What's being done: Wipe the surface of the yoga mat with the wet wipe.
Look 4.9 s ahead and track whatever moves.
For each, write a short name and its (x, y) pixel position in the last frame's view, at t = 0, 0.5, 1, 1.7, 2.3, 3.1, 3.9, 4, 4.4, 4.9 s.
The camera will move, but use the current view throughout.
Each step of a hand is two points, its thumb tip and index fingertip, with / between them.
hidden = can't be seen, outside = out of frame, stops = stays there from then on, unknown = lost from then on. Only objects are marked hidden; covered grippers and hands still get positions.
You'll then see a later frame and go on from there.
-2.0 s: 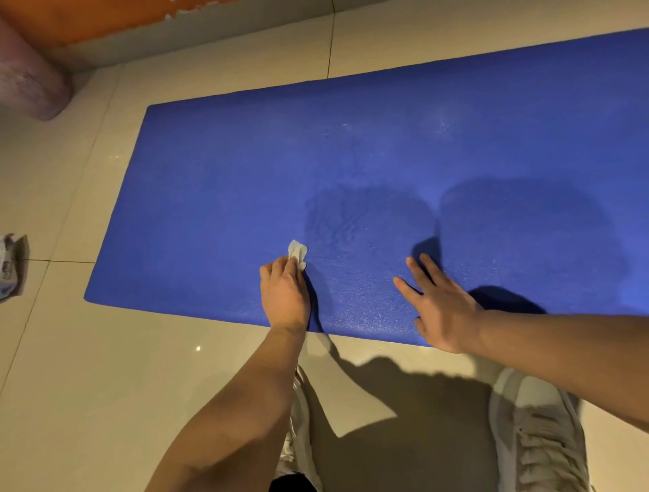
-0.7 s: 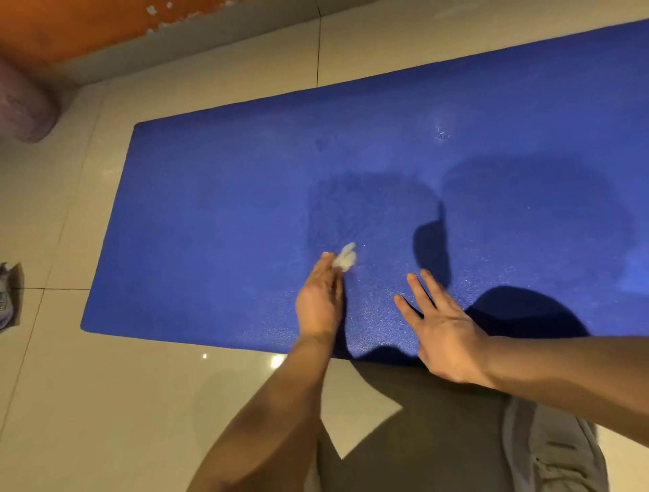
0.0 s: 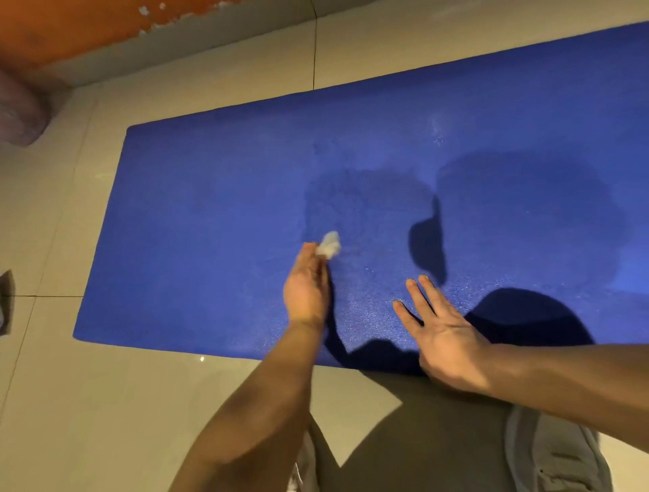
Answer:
white wet wipe: (329, 246) (316, 231) (284, 228) (291, 216) (276, 214) (309, 205) (361, 178) (366, 178) (307, 169) (291, 153)
left hand: (325, 262)/(331, 255) (314, 244)/(321, 245) (284, 241)/(291, 244) (289, 232)/(295, 234) (276, 229)/(281, 231) (308, 221)/(314, 225) (356, 196)/(361, 192) (363, 192)/(369, 182) (305, 181)/(309, 185) (287, 165)/(289, 167)
right hand: (431, 340)/(402, 292) (441, 335)/(398, 295) (431, 341)/(401, 294) (415, 233)/(425, 193) (412, 231)/(423, 193) (411, 229)/(424, 189) (401, 193)/(406, 160) (402, 190)/(407, 157) (398, 188)/(406, 155) (389, 172)/(398, 139)

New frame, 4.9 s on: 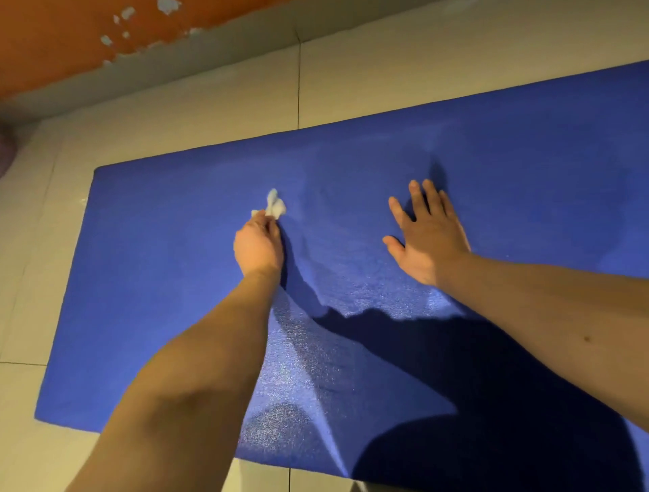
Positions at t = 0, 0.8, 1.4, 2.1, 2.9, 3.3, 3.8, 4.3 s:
white wet wipe: (273, 207) (323, 188) (332, 170) (348, 146) (346, 151) (349, 236) (316, 338) (323, 450)
left hand: (268, 222)/(272, 221) (320, 201)/(322, 196) (329, 185)/(332, 187) (343, 160)/(343, 168) (333, 158)/(336, 165) (344, 244)/(347, 235) (300, 325)/(304, 337) (301, 430)/(310, 439)
right hand: (387, 233)/(396, 193) (383, 228)/(392, 187) (389, 208)/(396, 171) (387, 207)/(396, 168) (389, 208)/(396, 169) (393, 251)/(388, 216) (351, 369)/(340, 318) (323, 451)/(322, 440)

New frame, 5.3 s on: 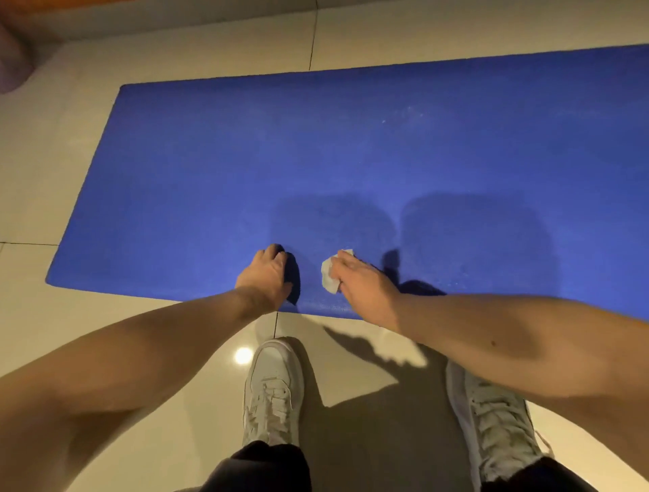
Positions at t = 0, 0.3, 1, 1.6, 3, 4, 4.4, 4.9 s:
white wet wipe: (334, 272) (338, 268) (344, 243) (309, 288) (307, 251) (308, 213) (364, 172) (370, 155)
left hand: (289, 281)/(282, 253) (285, 282)/(273, 248) (283, 285)/(273, 245) (278, 286)/(272, 246) (280, 263)/(273, 242) (274, 249)/(266, 237) (286, 228)/(275, 201) (291, 218)/(278, 182)
right hand: (347, 289)/(335, 279) (331, 300)/(320, 269) (333, 279)/(334, 243) (314, 314)/(305, 282) (310, 284)/(303, 246) (294, 250)/(305, 211) (337, 205)/(359, 171) (349, 181)/(372, 152)

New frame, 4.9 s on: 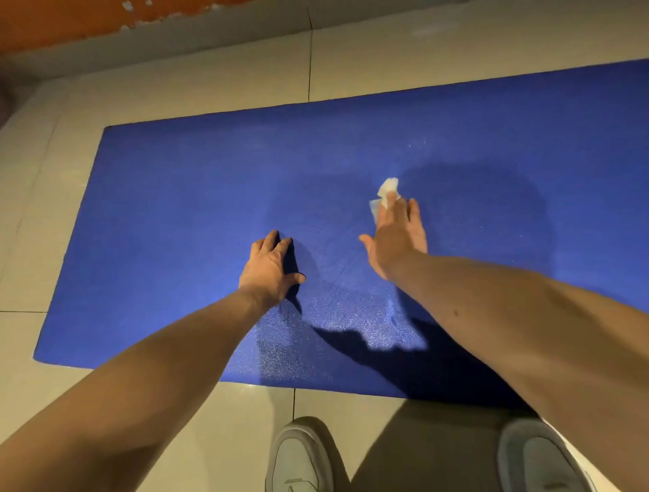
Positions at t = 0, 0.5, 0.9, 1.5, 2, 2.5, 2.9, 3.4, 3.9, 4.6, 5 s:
white wet wipe: (387, 200) (333, 216) (334, 197) (339, 175) (347, 153) (353, 132) (375, 113) (333, 109) (312, 115) (342, 125) (375, 130)
left hand: (302, 276)/(284, 234) (307, 254)/(287, 227) (310, 244)/(290, 210) (312, 228)/(291, 198) (314, 210)/(292, 185) stops
right hand: (365, 231)/(389, 196) (321, 249)/(332, 210) (318, 227)/(330, 194) (323, 204)/(334, 172) (327, 181)/(339, 153) (326, 157)/(343, 132) (345, 134)/(368, 113) (316, 133)/(329, 106) (299, 140)/(307, 117) (322, 155)/(339, 126) (346, 158)/(373, 128)

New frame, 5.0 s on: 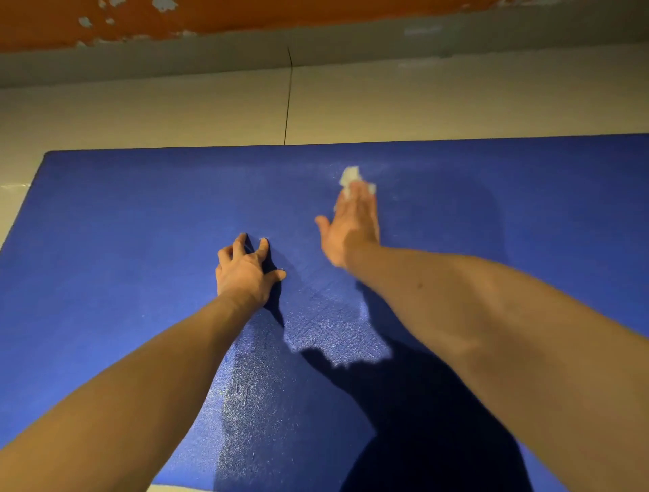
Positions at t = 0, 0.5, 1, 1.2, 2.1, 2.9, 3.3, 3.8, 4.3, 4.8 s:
white wet wipe: (354, 186) (390, 201) (366, 239) (363, 253) (323, 319) (394, 328) (355, 366) (309, 426) (333, 445) (373, 437)
left hand: (284, 268)/(262, 237) (280, 290)/(257, 257) (275, 319)/(256, 283) (274, 333)/(255, 294) (268, 359)/(254, 317) (273, 408)/(261, 356) (270, 423)/(263, 371) (265, 436)/(264, 381) (270, 451)/(269, 397) (264, 467)/(280, 410)
right hand: (322, 213)/(352, 183) (357, 229)/(390, 200) (340, 282)/(361, 234) (325, 290)/(358, 250) (309, 374)/(319, 317) (342, 367)/(387, 322) (331, 423)/(352, 363) outside/(303, 428) outside/(325, 450) outside/(362, 442)

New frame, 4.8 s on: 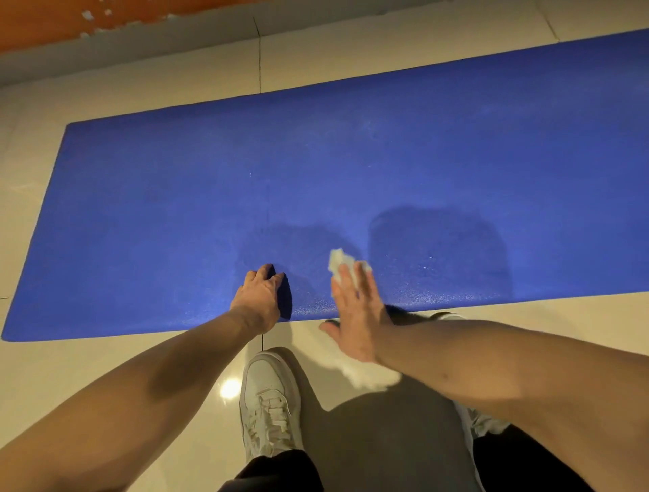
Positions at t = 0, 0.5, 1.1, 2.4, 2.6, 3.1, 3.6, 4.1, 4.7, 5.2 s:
white wet wipe: (344, 266) (381, 275) (386, 281) (374, 302) (373, 314) (371, 318) (376, 316) (385, 308) (396, 277) (385, 270)
left hand: (270, 301)/(278, 267) (275, 298)/(278, 268) (284, 293)/(282, 270) (369, 297)/(364, 276) (366, 309)/(361, 304) (357, 312)/(356, 307) (382, 330)/(366, 309) (369, 301)/(364, 304) (334, 298)/(330, 258) (329, 304)/(321, 260)
right hand: (320, 319)/(337, 272) (369, 325)/(380, 277) (375, 334)/(383, 286) (388, 306)/(368, 300) (383, 318)/(368, 314) (385, 320)/(380, 320) (381, 323)/(378, 277) (386, 296)/(398, 299) (365, 313)/(371, 276) (373, 317)/(372, 276)

